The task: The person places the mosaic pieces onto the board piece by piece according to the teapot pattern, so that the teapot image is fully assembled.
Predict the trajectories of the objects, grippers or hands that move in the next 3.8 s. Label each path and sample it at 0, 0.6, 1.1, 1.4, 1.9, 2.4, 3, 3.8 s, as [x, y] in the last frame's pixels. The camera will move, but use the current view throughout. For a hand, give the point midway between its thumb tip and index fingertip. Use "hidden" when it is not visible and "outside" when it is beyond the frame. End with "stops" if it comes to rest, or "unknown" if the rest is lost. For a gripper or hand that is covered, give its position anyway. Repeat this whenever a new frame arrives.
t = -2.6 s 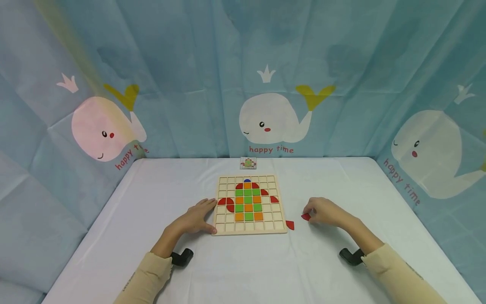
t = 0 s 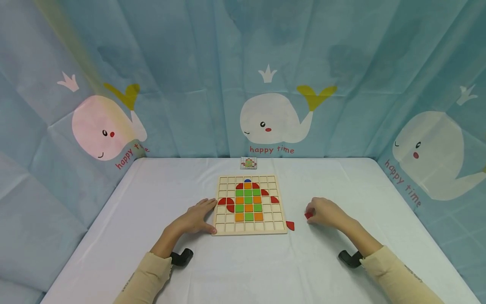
red quarter-circle mosaic piece: [308, 215] [308, 215] [304, 211] [300, 207] [291, 203] [280, 202] [275, 205] [274, 206]
right hand: [303, 221] [304, 221] [300, 216] [295, 212] [285, 208] [274, 208] [269, 210] [270, 211]

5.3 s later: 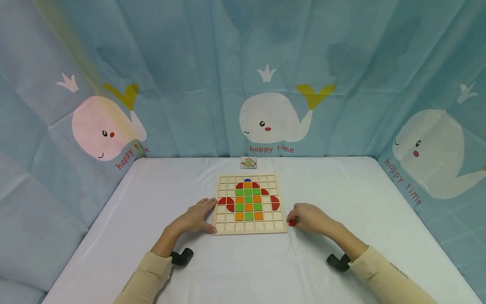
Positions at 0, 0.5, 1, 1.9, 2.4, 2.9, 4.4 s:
red quarter-circle mosaic piece: [292, 222] [294, 221] [295, 220] [276, 212] [267, 214] stops
right hand: [288, 226] [289, 225] [288, 227] [269, 218] [260, 220] stops

